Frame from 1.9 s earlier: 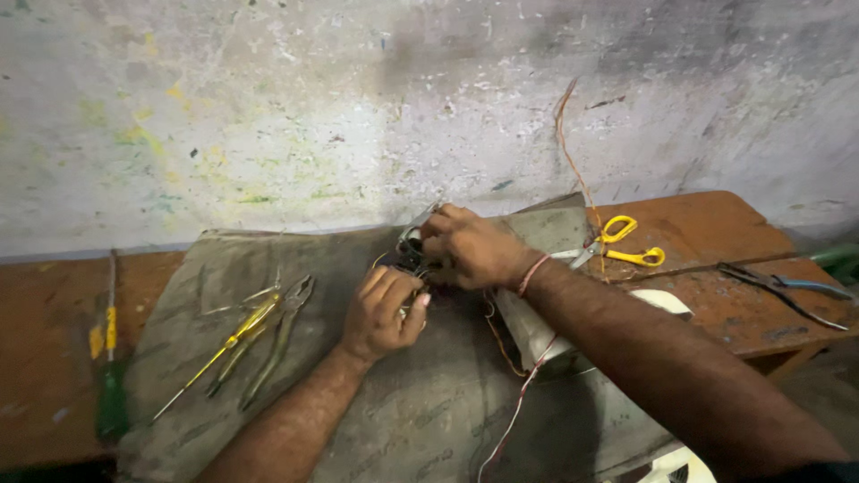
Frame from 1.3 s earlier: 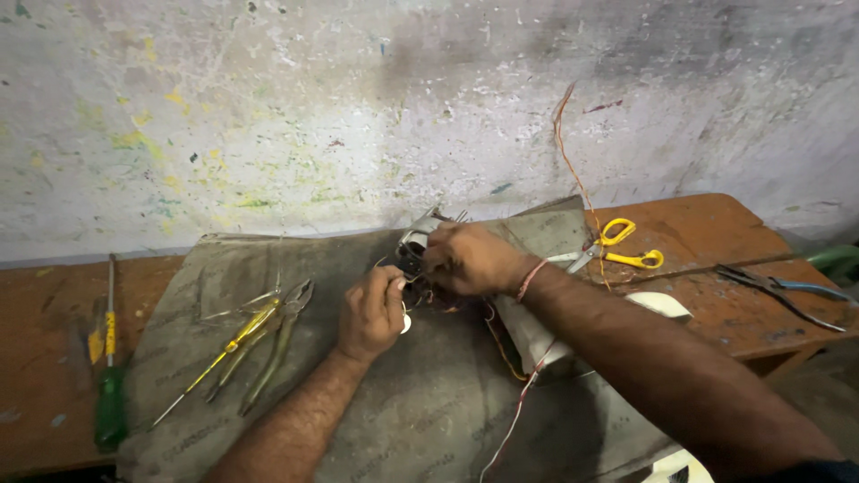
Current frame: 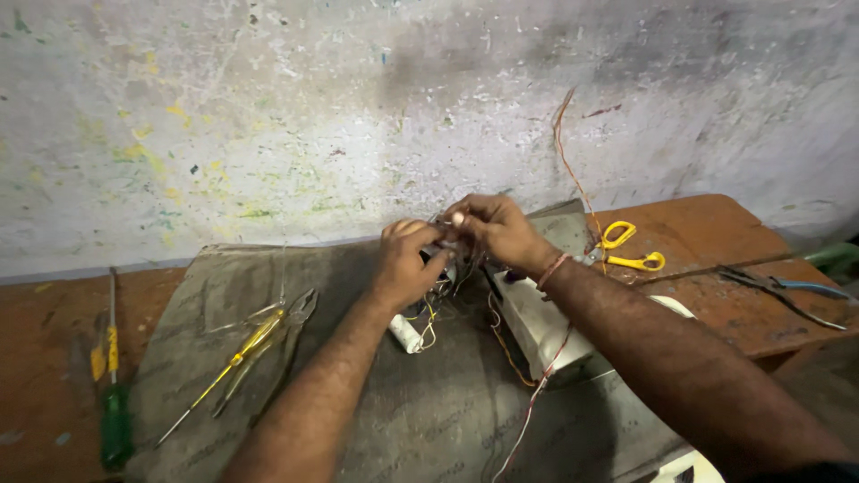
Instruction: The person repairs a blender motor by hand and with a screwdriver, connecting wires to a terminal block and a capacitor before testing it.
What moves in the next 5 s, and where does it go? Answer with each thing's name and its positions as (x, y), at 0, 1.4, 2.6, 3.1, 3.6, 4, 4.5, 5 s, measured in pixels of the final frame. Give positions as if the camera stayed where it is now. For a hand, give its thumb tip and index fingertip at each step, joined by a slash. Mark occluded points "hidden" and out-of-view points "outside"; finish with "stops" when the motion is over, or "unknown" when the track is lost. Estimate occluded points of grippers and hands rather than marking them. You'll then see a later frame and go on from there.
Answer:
cream plastic housing: (553, 329) (574, 332) (596, 292) stops
white cylindrical capacitor: (405, 334) (405, 334) (405, 334) (448, 348) (478, 346) stops
thin yellow wire: (386, 281) (386, 281) (403, 297) (413, 325) (415, 300) (445, 319) (434, 311) (426, 305)
left hand: (446, 254)/(444, 238) (341, 250)/(348, 251) (402, 294)/(384, 279) (391, 297)/(392, 297) (411, 300)/(420, 288) (433, 313)/(425, 306) (429, 304)/(432, 284) (426, 267)/(423, 262)
right hand: (455, 217)/(445, 220) (511, 330)/(528, 263) (446, 370)/(457, 339) (469, 330)/(469, 330) (482, 319)/(482, 267) (439, 313)/(426, 288) (432, 294)/(432, 290) (437, 243)/(440, 245)

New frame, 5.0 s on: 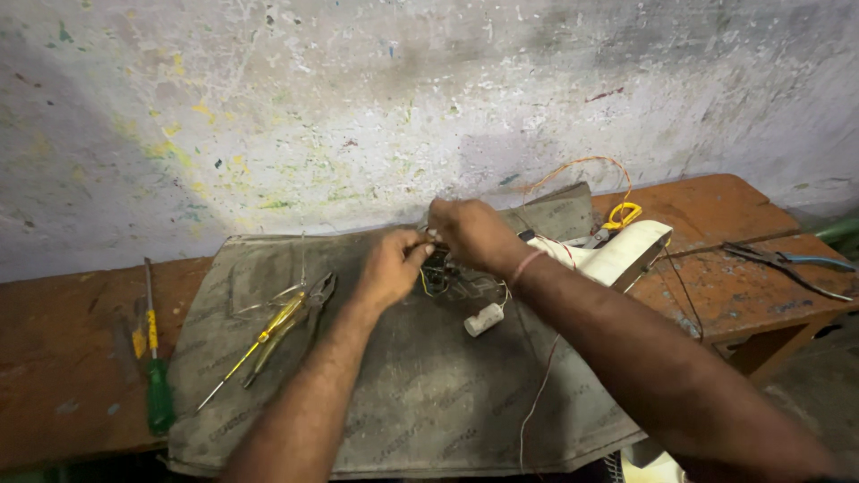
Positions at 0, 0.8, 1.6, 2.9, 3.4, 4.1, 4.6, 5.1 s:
left hand: (428, 248)/(426, 244) (418, 250)/(414, 241) (406, 243)/(403, 239) (413, 242)/(410, 230) (411, 242)/(410, 237) (412, 242)/(414, 236) (413, 244)/(412, 247) (413, 248)/(415, 250)
right hand: (438, 225)/(441, 226) (420, 248)/(415, 226) (415, 225)/(418, 219) (424, 225)/(416, 222) (420, 236)/(413, 225) (417, 231)/(417, 214) (415, 228)/(413, 218) (527, 243)/(527, 211)

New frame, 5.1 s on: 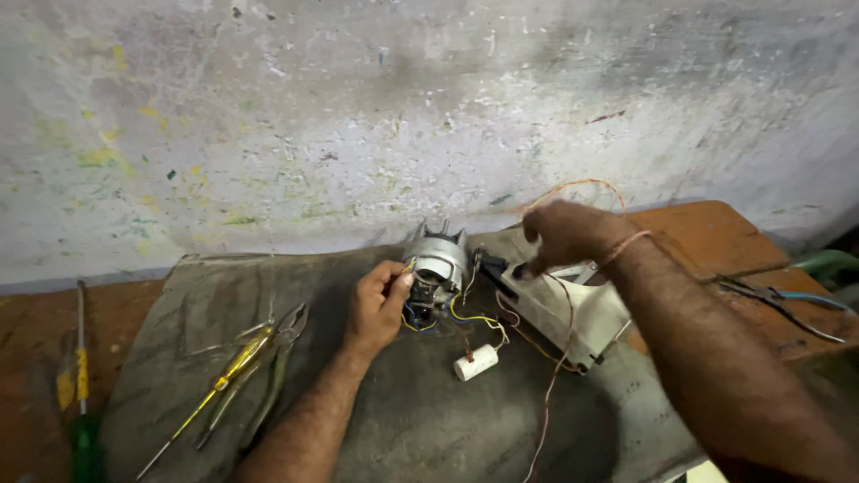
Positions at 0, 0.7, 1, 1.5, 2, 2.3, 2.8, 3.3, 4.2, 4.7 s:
red and white twisted wire: (553, 382) (537, 292) (485, 163) (486, 223) (467, 232) (468, 227) (469, 231) (460, 230) (452, 234) (449, 191)
left hand: (409, 278)/(411, 279) (409, 278)/(412, 279) (411, 278)/(413, 280) (409, 275)/(412, 274) (407, 279)/(408, 275) (400, 271)/(396, 262) (387, 251)/(368, 250) (388, 246)/(371, 249) (383, 229)/(376, 221) (399, 226)/(394, 220)
right hand: (533, 276)/(532, 240) (518, 209)/(506, 207) (493, 109)/(498, 86) (499, 236)/(510, 236) (490, 240)/(492, 245) (482, 237)/(485, 231) (476, 233)/(479, 237) (470, 233)/(477, 235) (464, 239)/(470, 235) (469, 190)/(472, 186)

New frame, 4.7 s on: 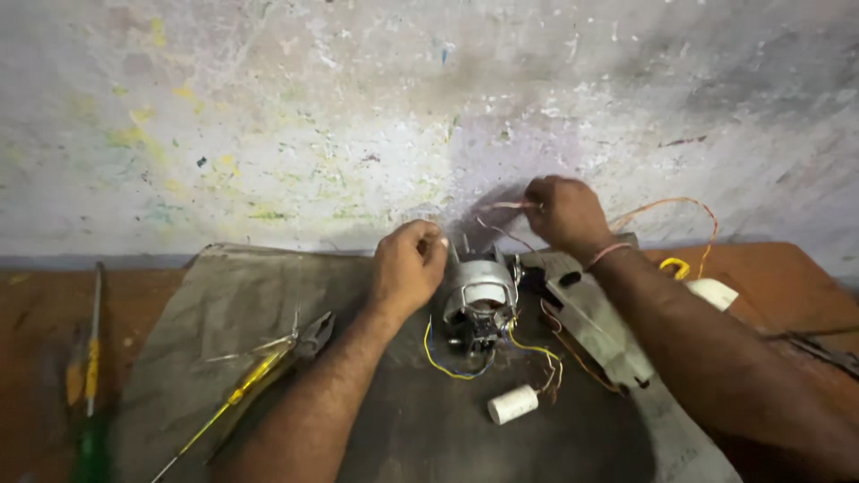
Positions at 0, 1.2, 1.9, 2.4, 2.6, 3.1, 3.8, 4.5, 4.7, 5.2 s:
silver electric motor: (481, 294) (478, 301) (477, 302) (477, 302) (477, 302) (477, 302) (477, 302) (488, 319) (493, 323) (470, 302)
red and white twisted wire: (503, 205) (493, 177) (435, 221) (458, 191) (499, 164) (655, 366) (468, 292) (416, 473) (422, 449) (420, 402)
left hand: (442, 240)/(436, 231) (477, 285)/(466, 253) (422, 224)/(431, 225) (461, 212)/(463, 215) (497, 208)/(474, 158) (568, 379)/(594, 345) (326, 75)/(303, 85) (495, 323)/(509, 297) (500, 348)/(515, 313) (399, 264)/(387, 248)
right hand: (522, 205)/(526, 200) (517, 181)/(504, 169) (608, 239)/(628, 211) (543, 335)/(553, 315) (539, 340)/(538, 332) (714, 398)/(710, 399) (641, 429)/(640, 433) (510, 424)/(505, 412) (466, 395)/(469, 398) (485, 336)/(491, 343)

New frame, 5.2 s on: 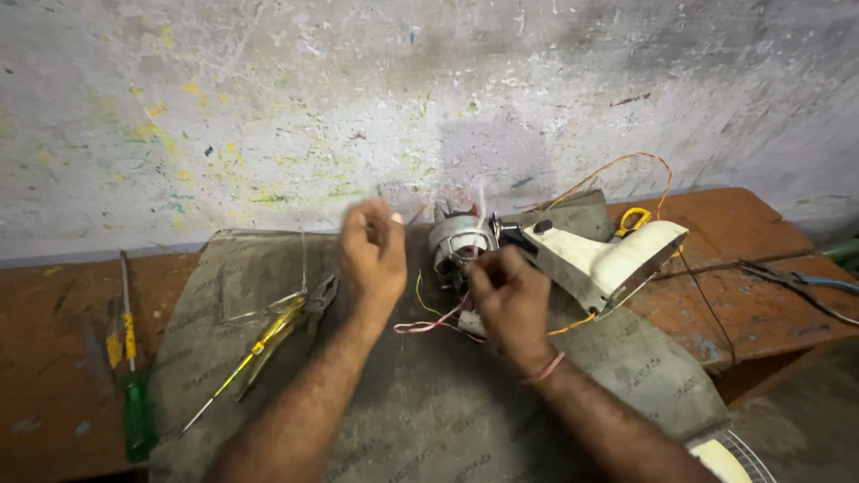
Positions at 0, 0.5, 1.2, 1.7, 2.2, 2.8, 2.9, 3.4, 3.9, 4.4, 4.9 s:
red and white twisted wire: (423, 326) (404, 353) (421, 353) (417, 357) (423, 360) stops
thin yellow wire: (420, 298) (420, 298) (420, 298) (412, 299) (420, 285) (428, 277) (429, 276) (435, 270) stops
left hand: (396, 215)/(385, 204) (396, 221)/(409, 224) (387, 236)/(398, 226) (395, 246)/(408, 235) (426, 265)/(438, 259) (436, 268)/(453, 277) (437, 261)/(454, 279) (454, 280)/(460, 279) stops
right hand: (472, 269)/(478, 273) (436, 340)/(437, 331) (425, 277)/(427, 268) (441, 305)/(435, 293) (456, 268)/(447, 259) (461, 284)/(447, 258) (462, 288)/(451, 263) (460, 284)/(468, 276) (488, 281)/(467, 257) (471, 263)/(473, 279) (469, 287)/(469, 272)

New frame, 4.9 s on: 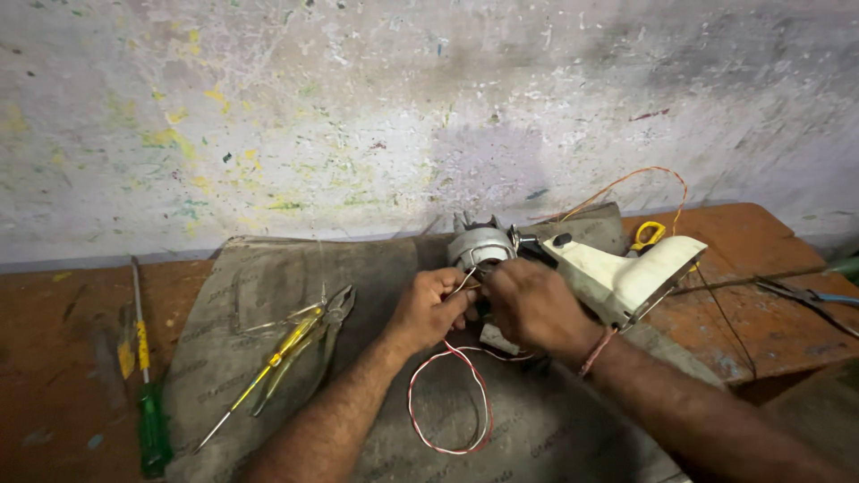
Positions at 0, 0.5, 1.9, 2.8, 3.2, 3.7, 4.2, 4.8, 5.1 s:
thin yellow wire: (471, 287) (470, 287) hidden (478, 285) (478, 289) (476, 289) (471, 316) stops
left hand: (474, 293)/(480, 294) (470, 292)/(475, 295) (473, 292)/(481, 291) (473, 293)/(478, 290) (475, 294)/(484, 291) (474, 293)/(484, 285) (457, 273)/(447, 274) (450, 286)/(442, 285) (445, 285)/(441, 291)
right hand: (492, 301)/(492, 285) (503, 303)/(490, 282) (492, 299)/(493, 292) (501, 284)/(510, 284) (494, 281)/(499, 290) (498, 303)/(496, 283) (556, 262)/(550, 277) (589, 317)/(586, 307) (577, 323)/(579, 305)

